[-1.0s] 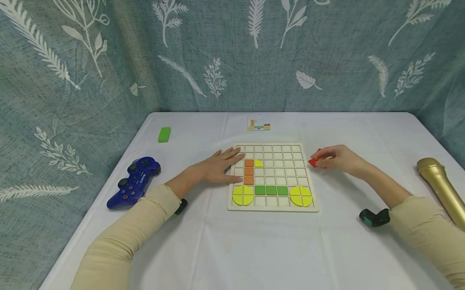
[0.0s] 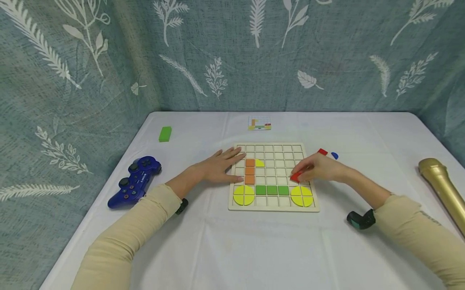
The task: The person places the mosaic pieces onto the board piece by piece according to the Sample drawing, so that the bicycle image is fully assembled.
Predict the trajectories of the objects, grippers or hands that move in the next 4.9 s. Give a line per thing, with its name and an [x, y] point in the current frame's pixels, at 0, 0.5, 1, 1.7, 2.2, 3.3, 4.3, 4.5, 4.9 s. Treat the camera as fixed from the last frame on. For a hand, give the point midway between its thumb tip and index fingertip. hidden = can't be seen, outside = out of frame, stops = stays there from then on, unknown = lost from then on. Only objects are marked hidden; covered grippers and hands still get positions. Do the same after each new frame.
right hand: [284, 176] [282, 174] [281, 172] [280, 173] [279, 174] [294, 148] [303, 146] [303, 148] [306, 148]

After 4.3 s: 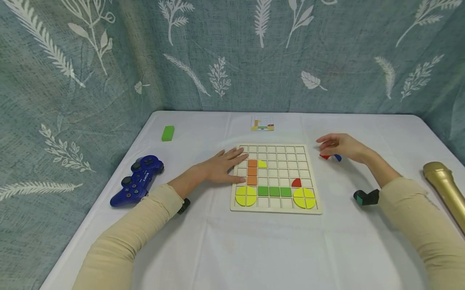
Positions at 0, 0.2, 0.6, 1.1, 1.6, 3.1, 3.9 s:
red square mosaic piece: [325, 155] [325, 152] [326, 152] [326, 151] [328, 148] [307, 173] [306, 179]
right hand: [306, 147] [307, 149] [309, 149] [309, 150] [310, 149] [296, 172] [294, 177]

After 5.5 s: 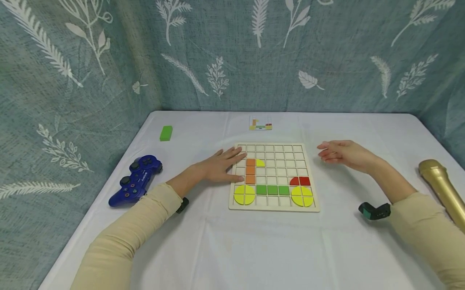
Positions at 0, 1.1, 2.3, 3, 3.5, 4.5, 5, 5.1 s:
blue semicircle mosaic piece: hidden [339, 158] [336, 158] [334, 159] [331, 161] [329, 160] [325, 159] [324, 160]
right hand: [308, 146] [324, 151] [323, 154] [323, 154] [320, 157] [313, 157] stops

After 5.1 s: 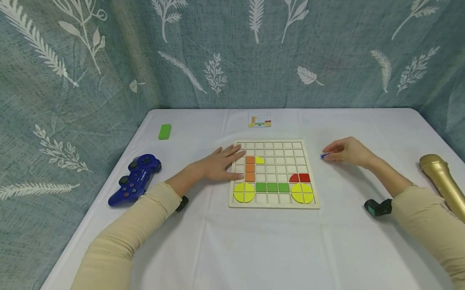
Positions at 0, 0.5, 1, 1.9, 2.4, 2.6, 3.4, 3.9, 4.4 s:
blue semicircle mosaic piece: [323, 156] [314, 162] [301, 175] [284, 196] [275, 196] stops
right hand: [312, 155] [304, 161] [293, 173] [276, 193] [268, 194] [266, 195] [263, 190] stops

